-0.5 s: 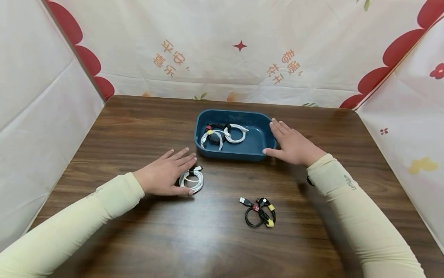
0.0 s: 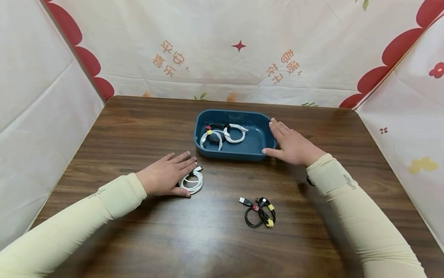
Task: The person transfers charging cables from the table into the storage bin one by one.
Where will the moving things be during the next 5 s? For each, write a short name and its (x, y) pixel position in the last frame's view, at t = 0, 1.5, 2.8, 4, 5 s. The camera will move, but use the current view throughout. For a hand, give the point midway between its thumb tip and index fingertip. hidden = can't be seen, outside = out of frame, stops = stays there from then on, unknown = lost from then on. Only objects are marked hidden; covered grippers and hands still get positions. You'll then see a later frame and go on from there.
coiled white charging cable: (192, 181) (205, 200) (240, 179) (246, 139) (252, 140)
left hand: (201, 180) (215, 199) (250, 179) (253, 139) (259, 142)

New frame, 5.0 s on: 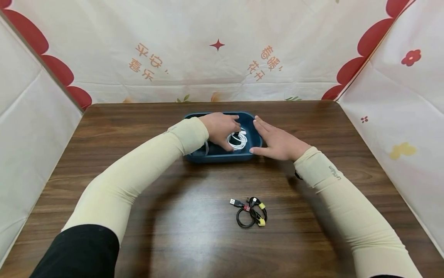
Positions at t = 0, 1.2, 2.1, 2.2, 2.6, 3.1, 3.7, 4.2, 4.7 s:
coiled white charging cable: (237, 140) (227, 147) stops
left hand: (245, 141) (238, 143) (269, 203) (271, 210) (272, 212) (267, 211) (265, 213) (264, 211) (260, 209)

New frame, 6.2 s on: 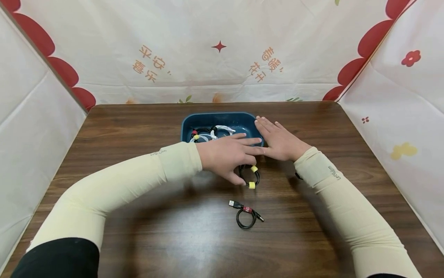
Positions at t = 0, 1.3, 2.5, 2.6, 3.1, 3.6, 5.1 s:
black cable with yellow ties: (249, 175) (247, 127) (243, 131) stops
left hand: (256, 175) (254, 129) (252, 130) (252, 129) (258, 137) (257, 168) (256, 221)

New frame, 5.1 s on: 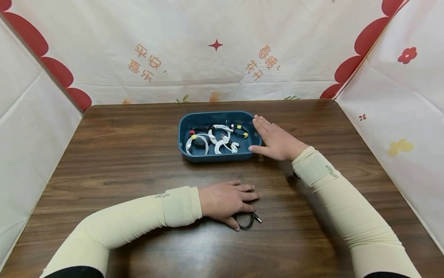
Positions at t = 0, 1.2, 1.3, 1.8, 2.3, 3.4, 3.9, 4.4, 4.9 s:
black cable with red tie: (245, 218) (243, 212) (244, 210) (242, 203) (248, 193) (255, 154) (248, 135) (241, 130) (242, 138)
left hand: (254, 221) (251, 215) (251, 214) (249, 206) (255, 196) (265, 159) (263, 136) (252, 134) (251, 142)

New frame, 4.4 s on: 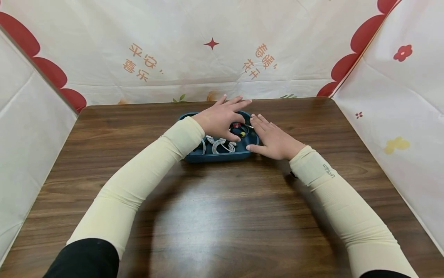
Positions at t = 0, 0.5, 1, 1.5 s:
black cable with red tie: (239, 130) (239, 138) stops
left hand: (249, 133) (248, 141) (248, 144) (248, 130)

